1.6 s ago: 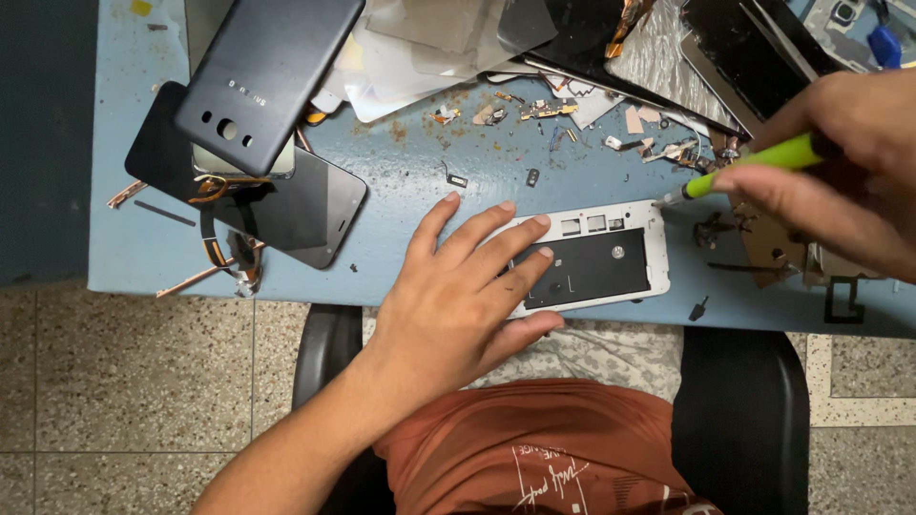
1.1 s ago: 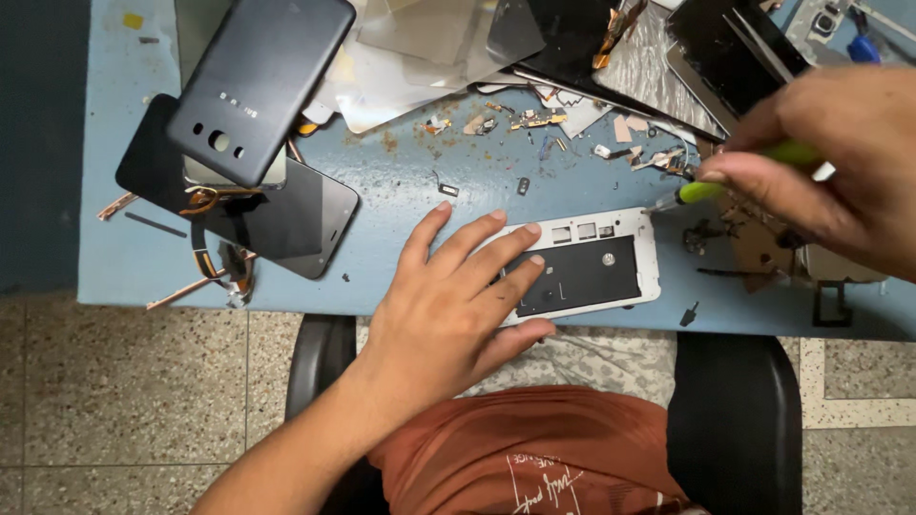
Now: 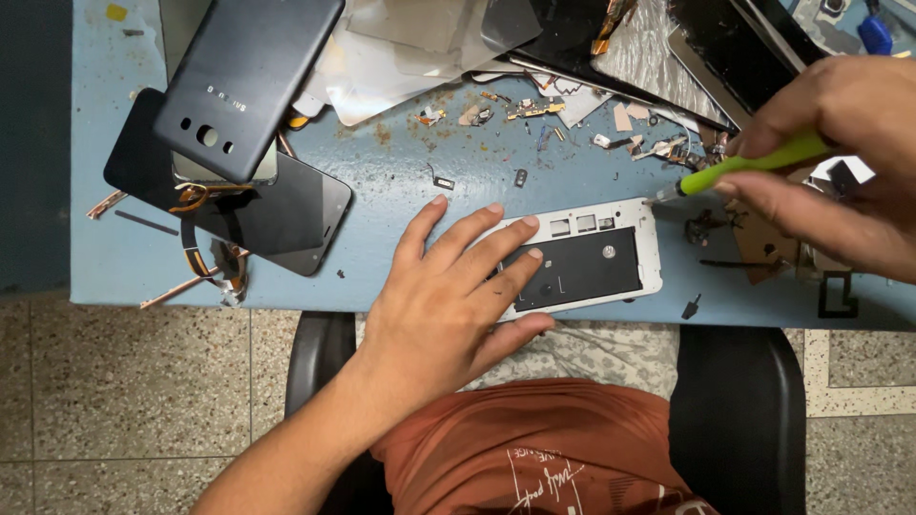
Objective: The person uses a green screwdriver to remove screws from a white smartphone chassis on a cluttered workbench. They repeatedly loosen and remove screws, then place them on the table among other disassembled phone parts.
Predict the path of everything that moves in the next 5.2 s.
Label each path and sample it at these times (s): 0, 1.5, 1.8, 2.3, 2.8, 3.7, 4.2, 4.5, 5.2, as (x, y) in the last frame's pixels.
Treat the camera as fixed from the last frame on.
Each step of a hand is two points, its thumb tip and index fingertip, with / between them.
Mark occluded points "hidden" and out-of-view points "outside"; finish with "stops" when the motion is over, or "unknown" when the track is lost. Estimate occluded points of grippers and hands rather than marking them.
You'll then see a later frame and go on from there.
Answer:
green screwdriver: (751, 163) (753, 136) (733, 169) (796, 140) (761, 164) (798, 189) (778, 196) (781, 221) (772, 246)
right hand: (749, 186)/(752, 166) (703, 149)/(691, 87) (676, 201)/(669, 143) (747, 136)/(756, 128) (716, 171)/(724, 151) (735, 202)/(729, 171) (725, 203)/(727, 183) (720, 232)/(729, 213) (710, 257)/(714, 228)

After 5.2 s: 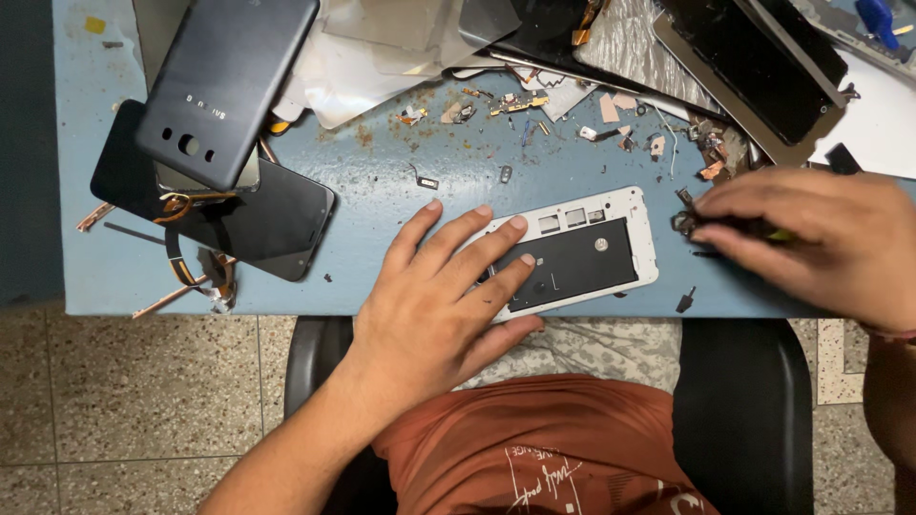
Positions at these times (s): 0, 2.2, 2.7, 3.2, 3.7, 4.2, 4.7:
black display panel with orange cable: (550, 31) (550, 31) (550, 31) (550, 31) (550, 31) outside outside

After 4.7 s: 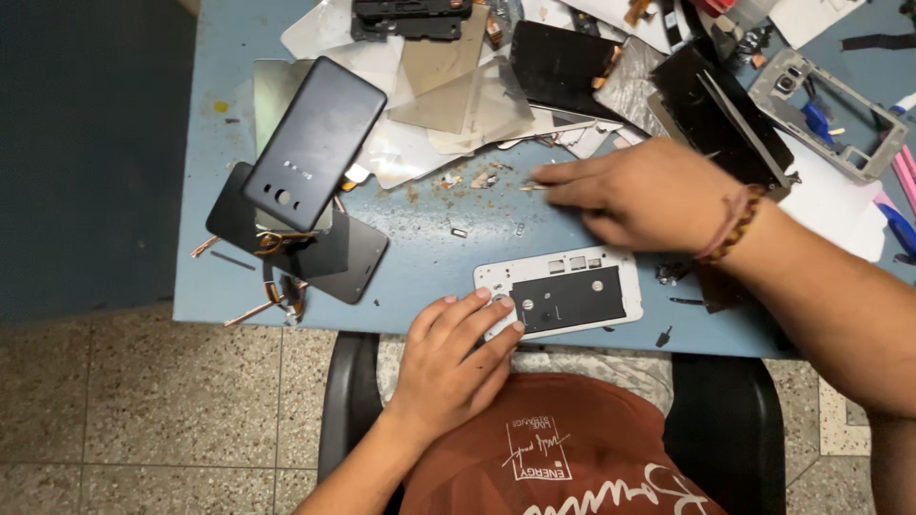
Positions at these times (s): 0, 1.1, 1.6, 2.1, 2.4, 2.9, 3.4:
green screwdriver: hidden hidden hidden hidden (526, 129) (661, 171) (749, 292)
translucent plastic sheet: (434, 142) (434, 142) (434, 142) (440, 135) (434, 119) (432, 149) (432, 149)
small gold flex strip: (538, 185) (569, 183) hidden hidden hidden (573, 180) (573, 180)
right hand: (591, 213)/(557, 195) (605, 215)/(595, 197) (544, 217)/(532, 192) (513, 189)/(483, 156) (501, 147)/(477, 111) (613, 190)/(599, 154) (696, 305)/(690, 260)

